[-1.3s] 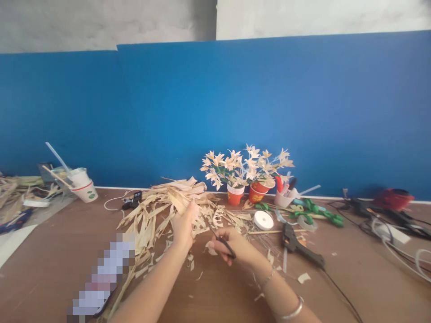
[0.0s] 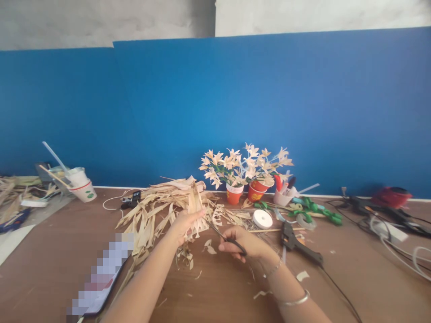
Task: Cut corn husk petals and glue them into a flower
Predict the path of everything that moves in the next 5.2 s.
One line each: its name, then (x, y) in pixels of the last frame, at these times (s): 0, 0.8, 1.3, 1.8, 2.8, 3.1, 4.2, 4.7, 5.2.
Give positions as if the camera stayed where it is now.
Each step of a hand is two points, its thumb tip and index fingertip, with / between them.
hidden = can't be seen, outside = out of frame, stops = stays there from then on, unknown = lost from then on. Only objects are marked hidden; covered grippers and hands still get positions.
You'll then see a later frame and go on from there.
black-handled scissors: (226, 239) (228, 230) (226, 231) (231, 225) (231, 225) (219, 236) (214, 245) (212, 245) (213, 242)
wide dried corn husk: (195, 203) (193, 202) (208, 213) (211, 221) (199, 213) (186, 209) (195, 218) (193, 218) (193, 213)
left hand: (208, 209)/(206, 211) (203, 206)/(198, 208) (221, 219)/(219, 217) (216, 225)/(215, 223) (204, 206)/(203, 207) (183, 198)/(185, 202) (195, 210)/(200, 225) (195, 209)/(199, 221) unknown
right hand: (218, 249)/(225, 252) (217, 237)/(220, 235) (211, 229)/(217, 221) (217, 223)/(223, 216) (217, 222)/(221, 217) (206, 238)/(208, 235) (198, 239)/(200, 247) (197, 235)/(197, 242) (200, 234)/(203, 238)

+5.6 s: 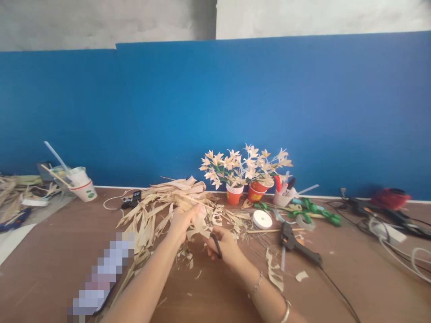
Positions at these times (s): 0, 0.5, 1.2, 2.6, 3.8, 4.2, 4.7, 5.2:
wide dried corn husk: (193, 210) (193, 209) (188, 205) stops
right hand: (200, 239)/(205, 240) (205, 241)/(206, 240) (200, 243)/(203, 245) (201, 241)/(205, 246) (212, 249)/(215, 254) stops

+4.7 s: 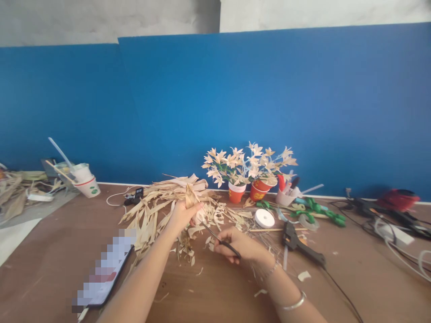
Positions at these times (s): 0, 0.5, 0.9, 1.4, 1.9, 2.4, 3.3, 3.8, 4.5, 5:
black-handled scissors: (222, 241) (222, 241) (221, 240) (221, 237) (219, 237) (218, 237) (229, 234) (230, 239) (231, 240) (236, 239)
wide dried corn husk: (192, 200) (191, 200) (190, 200) (188, 201) (189, 203) (190, 204) (190, 202) (195, 203) (199, 205) (196, 201)
left hand: (204, 205)/(198, 211) (202, 202)/(197, 211) (202, 199)/(198, 209) (200, 198)/(198, 208) (199, 200)/(199, 213) (199, 201)/(199, 217) (202, 201)/(198, 212) (209, 208)/(207, 210) (212, 212)/(210, 214) (204, 205)/(202, 201)
right hand: (214, 249)/(215, 253) (215, 248)/(216, 252) (215, 246)/(214, 250) (213, 243)/(213, 247) (211, 242)/(211, 247) (209, 242)/(210, 246) (222, 243)/(222, 245) (222, 247)/(223, 251) (225, 250)/(226, 254) (225, 246)/(228, 241)

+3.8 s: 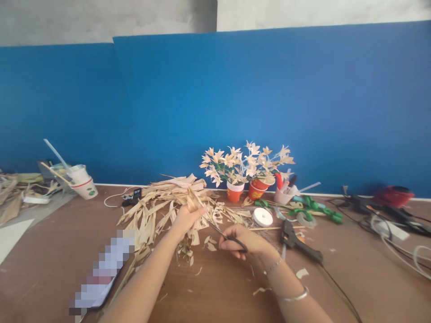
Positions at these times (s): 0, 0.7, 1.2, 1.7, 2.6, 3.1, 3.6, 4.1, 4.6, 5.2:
black-handled scissors: (228, 238) (229, 239) (234, 238) (217, 242) (186, 244) (169, 244) stops
left hand: (207, 208)/(205, 210) (210, 212)/(208, 214) (202, 204)/(200, 201) unknown
right hand: (220, 247)/(221, 250) (223, 250)/(224, 253) (223, 246)/(227, 240) (207, 247)/(217, 246) (214, 242)/(209, 243) (213, 240)/(210, 241) (214, 238)/(212, 241) (220, 235)/(217, 237) (214, 238)/(212, 241) (223, 236)/(220, 237)

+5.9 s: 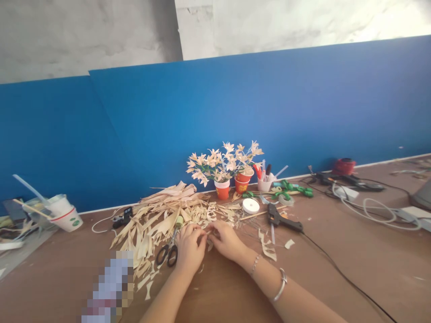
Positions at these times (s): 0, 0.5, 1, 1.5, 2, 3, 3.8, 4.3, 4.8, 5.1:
right hand: (212, 235)/(207, 232) (211, 234)/(209, 237) (212, 234)/(211, 238) (212, 229)/(208, 229) (217, 230)/(214, 232) (223, 224)/(219, 226) (206, 237)/(207, 238) (210, 235)/(206, 232) (211, 233)/(209, 236) (209, 234)/(205, 237)

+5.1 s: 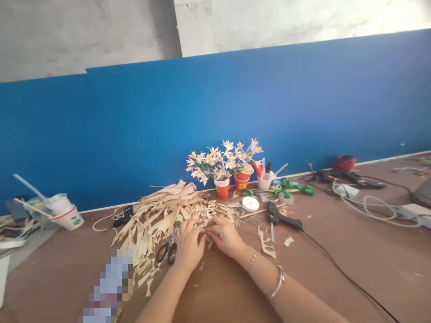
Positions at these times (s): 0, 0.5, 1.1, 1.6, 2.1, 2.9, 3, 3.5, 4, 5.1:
left hand: (203, 234)/(205, 235) (203, 236)/(206, 239) (202, 234)/(204, 240) (203, 235)/(205, 242) (203, 233)/(205, 237) (204, 238)/(207, 236) (205, 240)/(207, 240) (201, 238)/(205, 234) (192, 232)/(193, 237) (202, 233)/(204, 238)
right hand: (209, 232)/(205, 235) (211, 232)/(209, 237) (214, 229)/(212, 231) (210, 232)/(208, 235) (210, 231)/(209, 232) (219, 227)/(218, 229) (220, 227)/(217, 229) (212, 234)/(209, 237) (212, 229)/(211, 236) (214, 228)/(212, 231)

